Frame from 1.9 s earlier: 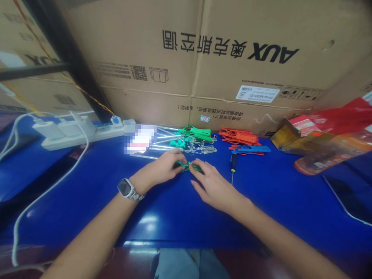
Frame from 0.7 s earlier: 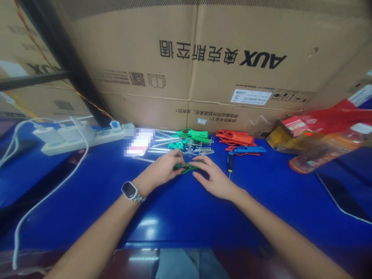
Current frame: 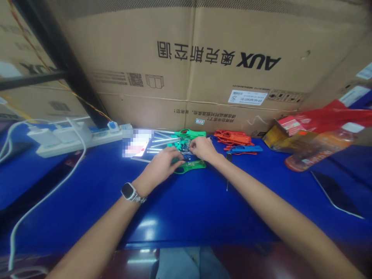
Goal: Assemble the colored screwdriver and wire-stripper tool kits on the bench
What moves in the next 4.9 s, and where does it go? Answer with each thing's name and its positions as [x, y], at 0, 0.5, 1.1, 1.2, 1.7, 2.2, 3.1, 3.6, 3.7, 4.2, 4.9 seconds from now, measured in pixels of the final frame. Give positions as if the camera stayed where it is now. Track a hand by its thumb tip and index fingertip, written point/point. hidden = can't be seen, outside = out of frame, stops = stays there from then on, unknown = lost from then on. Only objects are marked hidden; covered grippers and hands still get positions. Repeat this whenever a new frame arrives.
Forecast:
small metal spring: hidden [189, 154] [189, 154] [190, 154] [189, 154] [195, 153] [190, 155] [189, 154] [189, 154] [189, 161] [188, 164]
left hand: [184, 161]/[183, 161] [184, 160]/[184, 161] [188, 155]/[185, 156] [189, 154]/[187, 155] [187, 156]/[185, 155] [184, 164]/[178, 164] [187, 156]/[186, 155] [186, 154]/[186, 157] [186, 155]/[185, 157] [187, 162]/[184, 162] [186, 167]/[183, 170]
right hand: [192, 147]/[191, 151] [192, 156]/[192, 157] [194, 152]/[193, 153] [195, 150]/[194, 151] [193, 151]/[193, 152] [198, 150]/[198, 150] [194, 153]/[193, 154] [195, 153]/[193, 150] [193, 154]/[193, 152] [193, 163]/[191, 162] [194, 168]/[188, 167]

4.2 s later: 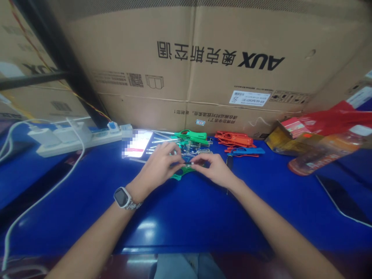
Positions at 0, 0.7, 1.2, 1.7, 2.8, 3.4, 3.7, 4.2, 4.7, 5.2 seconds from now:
green plastic handle shell half: [187, 170] [187, 169] [187, 169] [189, 171] [189, 170] [178, 171] [172, 171] [171, 171] [176, 170] [177, 170]
long silver metal tube: [142, 162] [142, 162] [142, 162] [142, 162] [142, 162] [162, 167] [158, 167] [162, 167] [165, 164] [167, 164]
left hand: [185, 164]/[183, 164] [185, 169]/[182, 172] [183, 170]/[183, 176] [183, 171]/[182, 176] [182, 173]/[185, 176] [161, 164]/[167, 160] [157, 169]/[168, 164] [165, 166]/[169, 165] [167, 163]/[172, 163] [168, 163]/[174, 161]
right hand: [191, 165]/[190, 164] [193, 170]/[187, 169] [192, 177]/[191, 177] [196, 174]/[186, 170] [194, 177]/[191, 180] [193, 174]/[187, 171] [183, 167]/[180, 167] [182, 167]/[180, 168] [184, 165]/[180, 164] [188, 166]/[186, 168]

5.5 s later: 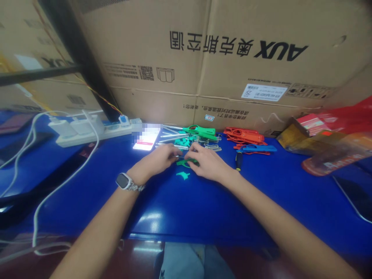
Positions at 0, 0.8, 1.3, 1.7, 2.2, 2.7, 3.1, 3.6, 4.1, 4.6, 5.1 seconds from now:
right hand: [190, 162]/[186, 161] [186, 157]/[185, 158] [188, 157]/[183, 157] [189, 157]/[186, 158] [187, 158]/[182, 159] [186, 160]/[184, 160] [186, 161]/[185, 163] [184, 162]/[183, 165] [188, 162]/[185, 154] [193, 166]/[189, 158] [192, 163]/[188, 156]

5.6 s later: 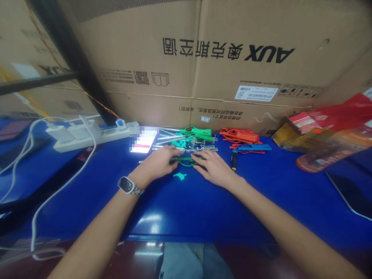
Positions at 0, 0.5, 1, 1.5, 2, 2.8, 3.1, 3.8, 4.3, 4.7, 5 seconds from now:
long silver metal tube: [159, 161] [153, 163] [154, 163] [144, 162] stops
small teal plastic trigger: [180, 176] [180, 176] [180, 176] [187, 170] [185, 160] [187, 160] [187, 160] [182, 160] stops
left hand: [177, 161]/[184, 155] [179, 164]/[188, 158] [177, 162]/[184, 159] [181, 168]/[181, 169] [180, 157]/[183, 161] [182, 158]/[187, 159] [178, 159]/[187, 158] [178, 164]/[181, 166] stops
right hand: [194, 167]/[190, 157] [195, 170]/[192, 152] [196, 173]/[193, 158] [196, 171]/[192, 158] [196, 171]/[191, 158] [197, 171]/[191, 159] [198, 171]/[192, 158] [186, 159]/[185, 159] [187, 160]/[187, 161] [187, 159]/[187, 161] [188, 159]/[188, 164]

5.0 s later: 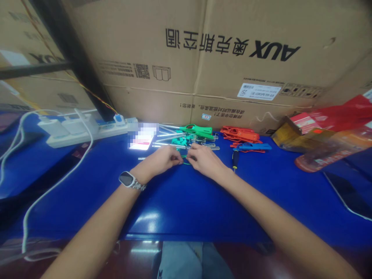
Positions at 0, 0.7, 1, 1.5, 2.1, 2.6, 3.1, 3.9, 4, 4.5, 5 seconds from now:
green plastic handle shell half: [187, 161] [198, 159] [198, 160] [199, 160] [199, 160] [199, 160] [199, 160] [186, 163] stops
long silver metal tube: [143, 159] [143, 159] [143, 159] [143, 159] [143, 159] [171, 158] [169, 158] [169, 158] [169, 158] [170, 160] [153, 158]
small teal plastic trigger: [184, 157] [192, 159] [192, 159] [192, 159] [192, 159] hidden hidden hidden hidden hidden hidden
green plastic handle shell half: [202, 133] [202, 133] [202, 133] [201, 132] [193, 137] [193, 156] [188, 158] stops
left hand: [180, 162]/[182, 165] [188, 163]/[187, 159] [189, 167]/[188, 158] [194, 168]/[192, 153] [186, 140]/[185, 128] [185, 146]/[182, 150] [174, 152]/[175, 153] [170, 159]/[173, 159] [170, 159]/[173, 159] [170, 159]/[172, 161] [175, 159]/[172, 160]
right hand: [189, 157]/[189, 162] [200, 160]/[191, 150] [198, 168]/[194, 156] [202, 141]/[198, 134] [197, 143]/[191, 138] [191, 165]/[188, 150] [188, 167]/[187, 157] [189, 166]/[188, 157] stops

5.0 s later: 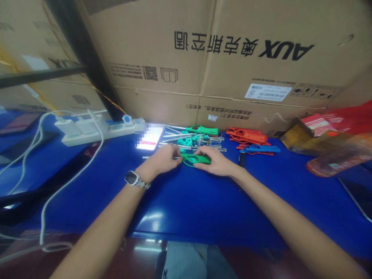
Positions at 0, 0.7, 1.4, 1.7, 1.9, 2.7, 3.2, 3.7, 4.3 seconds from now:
green plastic handle shell half: [192, 163] [191, 163] [191, 164] [192, 165] [193, 163] [203, 162] [191, 147] [190, 154] [168, 144]
long silver metal tube: [160, 158] [173, 158] [176, 160] [177, 152] [178, 146] [182, 119] [214, 124] [214, 141] [187, 131]
green plastic handle shell half: [195, 159] [194, 159] [193, 161] [193, 162] [195, 160] [203, 162] [192, 146] [190, 153] [170, 143]
left hand: [181, 159]/[178, 160] [178, 164]/[181, 159] [182, 163]/[182, 162] [182, 165]/[182, 163] [184, 160]/[184, 157] [197, 138]/[199, 142] [202, 146]/[197, 155] [198, 155]/[196, 161] [176, 143]/[173, 150]
right hand: [194, 165]/[195, 159] [194, 167]/[191, 158] [191, 163]/[193, 161] [192, 166]/[196, 163] [194, 165]/[200, 162] [191, 156]/[204, 158] [208, 139]/[210, 145] [204, 144]/[202, 147] [178, 153]/[179, 148]

